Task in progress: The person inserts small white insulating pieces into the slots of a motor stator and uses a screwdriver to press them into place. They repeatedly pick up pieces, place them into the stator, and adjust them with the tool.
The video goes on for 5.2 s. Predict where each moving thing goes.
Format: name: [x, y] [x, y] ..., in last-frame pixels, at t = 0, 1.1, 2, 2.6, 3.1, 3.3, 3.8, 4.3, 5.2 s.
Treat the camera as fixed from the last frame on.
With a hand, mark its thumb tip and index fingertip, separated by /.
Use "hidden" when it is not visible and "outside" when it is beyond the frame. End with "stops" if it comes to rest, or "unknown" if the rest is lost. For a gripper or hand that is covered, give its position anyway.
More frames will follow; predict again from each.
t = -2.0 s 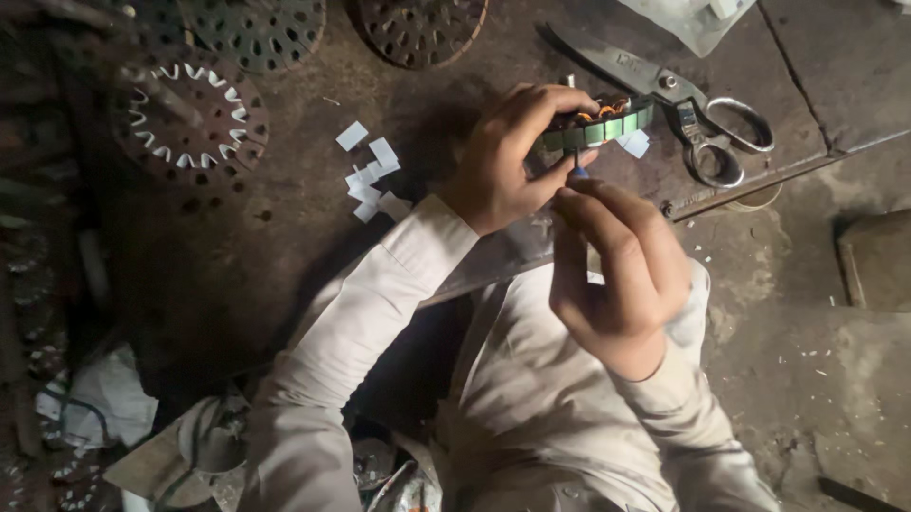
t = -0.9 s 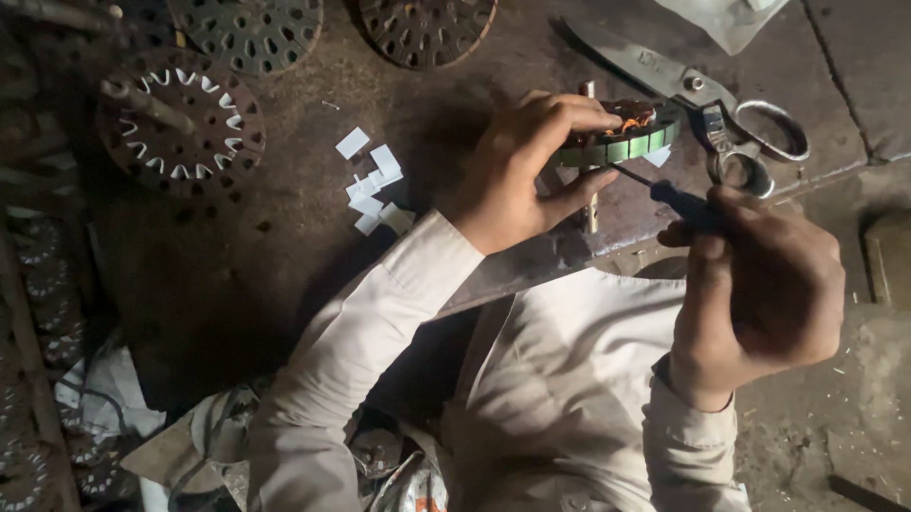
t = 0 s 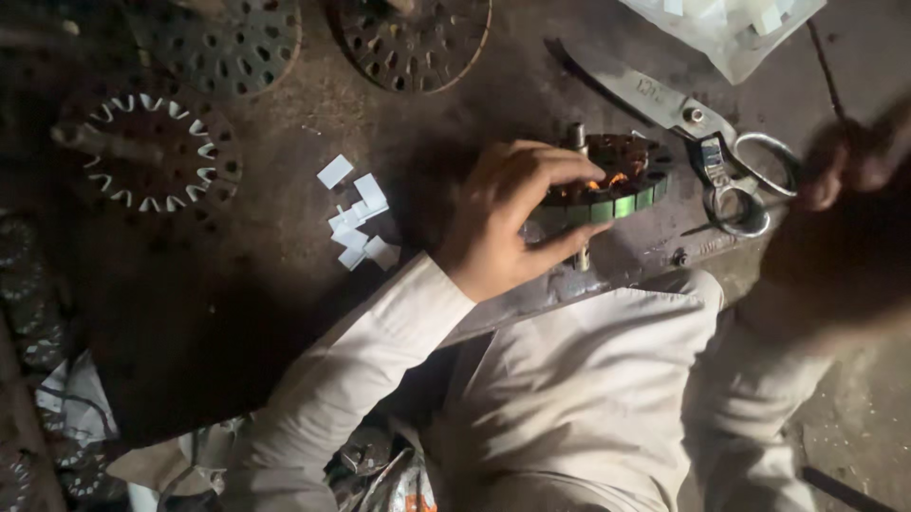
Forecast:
green-rimmed motor stator with copper windings: [598, 188] [590, 184] [581, 191] [582, 194] [583, 195] [585, 210] [585, 191] [583, 181] [590, 187]
blue-handled screwdriver: [776, 203] [648, 113] [619, 76] [618, 78] [605, 86] [570, 71] [656, 66] [652, 253] [615, 240]
left hand: [591, 228]/[588, 171] [596, 249]/[591, 171] [588, 257]/[596, 186] [588, 256]/[596, 191] [588, 252]/[595, 188] [581, 250]/[600, 206] [571, 246]/[579, 181] [559, 215]/[573, 170] [565, 215]/[579, 174]
right hand: outside/[879, 134] outside/[683, 28] outside/[595, 86] outside/[597, 89] outside/[573, 2] [544, 40]/[522, 31] [662, 11]/[652, 8] [605, 241]/[597, 239] [613, 200]/[617, 226]

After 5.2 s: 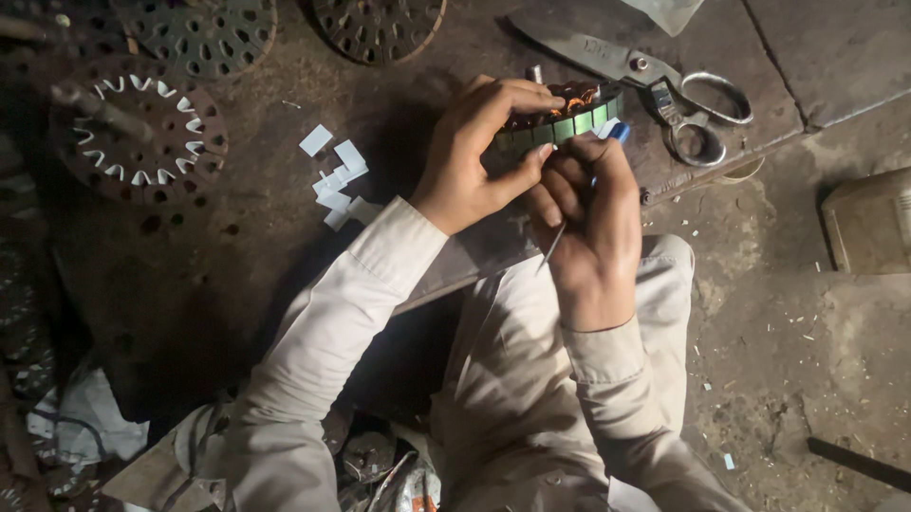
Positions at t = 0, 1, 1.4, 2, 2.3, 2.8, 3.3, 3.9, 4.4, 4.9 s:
blue-handled screwdriver: [592, 178] [661, 187] [640, 149] [673, 43] stops
left hand: [542, 151]/[549, 106] [551, 152]/[558, 104] [536, 152]/[533, 108] [551, 152]/[549, 105] [562, 149]/[553, 108] [567, 151]/[561, 110] [567, 154]/[563, 114] [564, 153]/[557, 117] [560, 149]/[559, 109] [555, 154]/[555, 110]
right hand: [584, 133]/[591, 158] [624, 185]/[636, 158] [642, 165]/[660, 128] [635, 160]/[639, 136] [593, 185]/[600, 168] [615, 155]/[631, 137] [595, 170]/[618, 155] [587, 162]/[612, 161] [584, 162]/[594, 141] [568, 146]/[578, 141]

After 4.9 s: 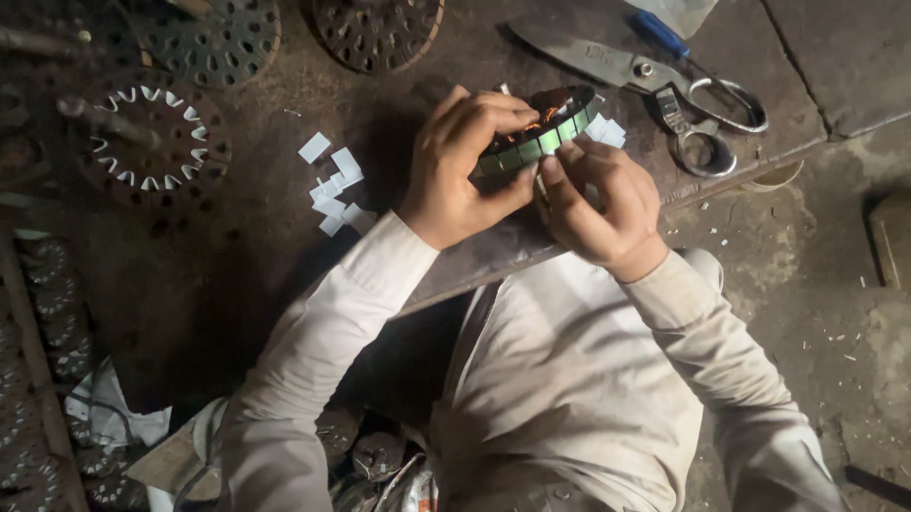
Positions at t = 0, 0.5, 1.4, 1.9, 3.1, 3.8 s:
green-rimmed motor stator with copper windings: [535, 135] [532, 139] [535, 146] [538, 150] [531, 146] [546, 158]
left hand: [529, 168]/[521, 125] [531, 170]/[518, 131] [536, 188]/[518, 144] [551, 177]/[530, 113] [553, 186]/[541, 126] [536, 175]/[534, 132]
right hand: [540, 160]/[543, 156] [551, 173]/[559, 170] [559, 185]/[572, 167] [545, 189]/[563, 114] [551, 195]/[564, 120] [563, 173]/[577, 123]

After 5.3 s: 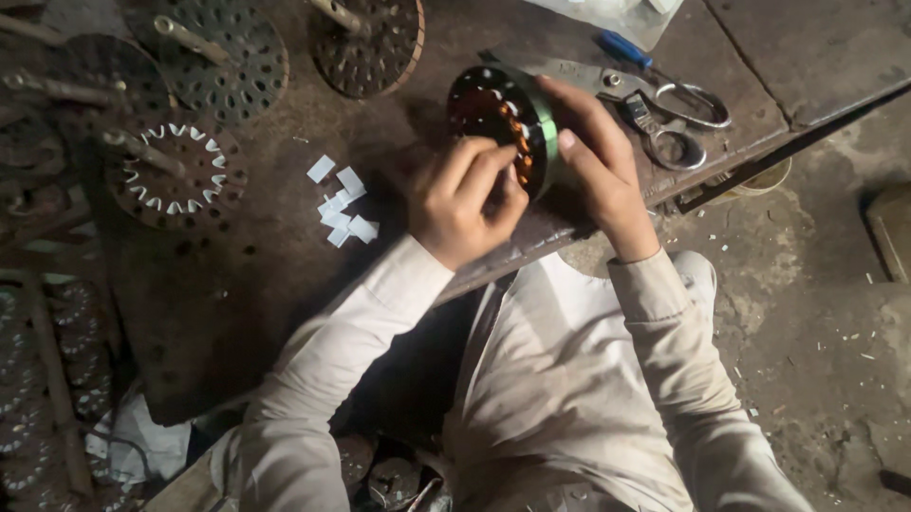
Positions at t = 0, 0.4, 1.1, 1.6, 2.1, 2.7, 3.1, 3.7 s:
green-rimmed motor stator with copper windings: [505, 131] [514, 153] [512, 149] [518, 150] [522, 146] [529, 145] [529, 146] [520, 156]
left hand: [514, 173]/[515, 149] [510, 165]/[541, 109] [517, 162]/[503, 129] [517, 168]/[519, 154] [522, 170]/[525, 160] [520, 167]/[529, 152] [525, 163]/[530, 150] [521, 164]/[514, 154]
right hand: [563, 142]/[553, 85] [542, 172]/[543, 116] [535, 168]/[573, 108] [541, 177]/[558, 150] [545, 179]/[547, 158] [557, 195]/[549, 156] [558, 195]/[559, 161] [647, 174]/[656, 146]

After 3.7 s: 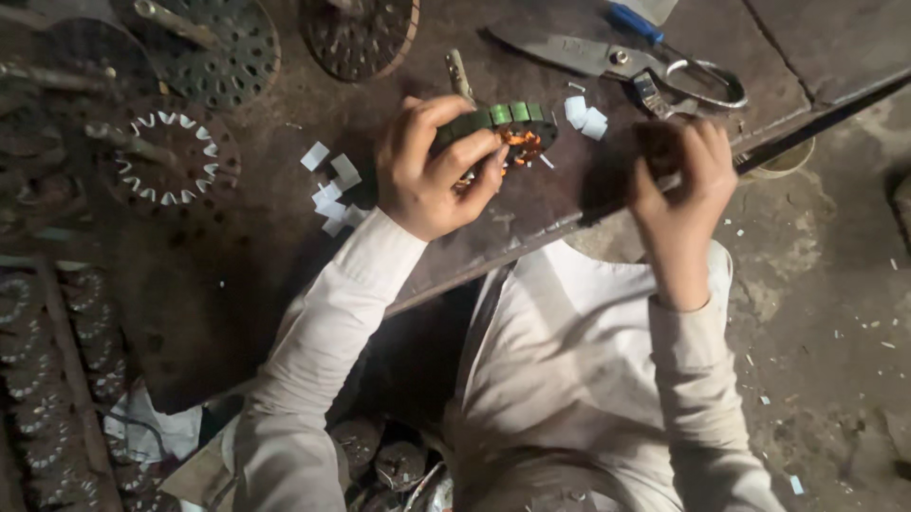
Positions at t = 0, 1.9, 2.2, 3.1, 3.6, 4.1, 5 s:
green-rimmed motor stator with copper windings: [495, 138] [443, 167] stops
small white insulating piece: hidden [366, 27] [365, 24] [378, 30] [378, 22] [369, 26] [381, 11]
left hand: [501, 148]/[490, 136] [376, 55]/[358, 36] [372, 48]/[361, 29] [377, 43]/[374, 20] [379, 40]/[368, 13] [369, 38]/[346, 10] [369, 31]/outside
right hand: [637, 158]/[646, 128] [385, 27]/[389, 7] [376, 21]/[388, 17] [354, 19]/[378, 27] [363, 20]/[373, 19] [365, 39]/[377, 23] [358, 21]/[382, 8]

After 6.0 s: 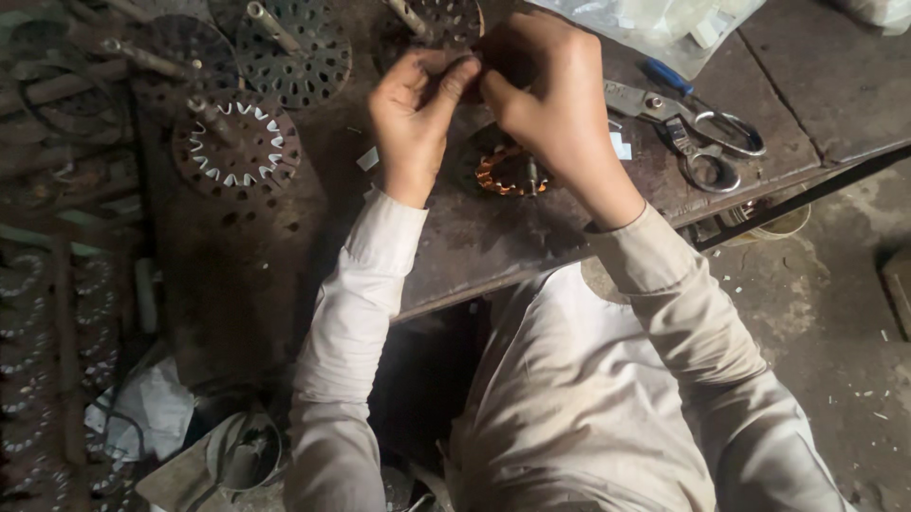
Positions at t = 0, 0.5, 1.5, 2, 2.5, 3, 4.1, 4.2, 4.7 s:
green-rimmed motor stator with copper windings: [518, 164] [518, 164] [565, 147] [568, 144] [569, 142] [563, 145] [581, 149] [589, 145] [593, 182]
small white insulating piece: [477, 63] [484, 63] [602, 156] [581, 163] [579, 156] hidden [574, 160] [578, 164] hidden
left hand: [468, 69]/[463, 58] [469, 64]/[462, 57] [549, 166]/[557, 121] [559, 173]/[556, 143] [561, 174]/[558, 147] [553, 179]/[554, 145] [575, 180]/[552, 144] [580, 180]/[557, 146] [589, 230]/[574, 178]
right hand: [478, 58]/[473, 35] [482, 64]/[480, 25] [618, 174]/[629, 157] [593, 187]/[602, 171] [593, 177]/[597, 162] [585, 182]/[584, 167] [608, 181]/[628, 129] [585, 198]/[620, 127] [576, 232]/[607, 183]

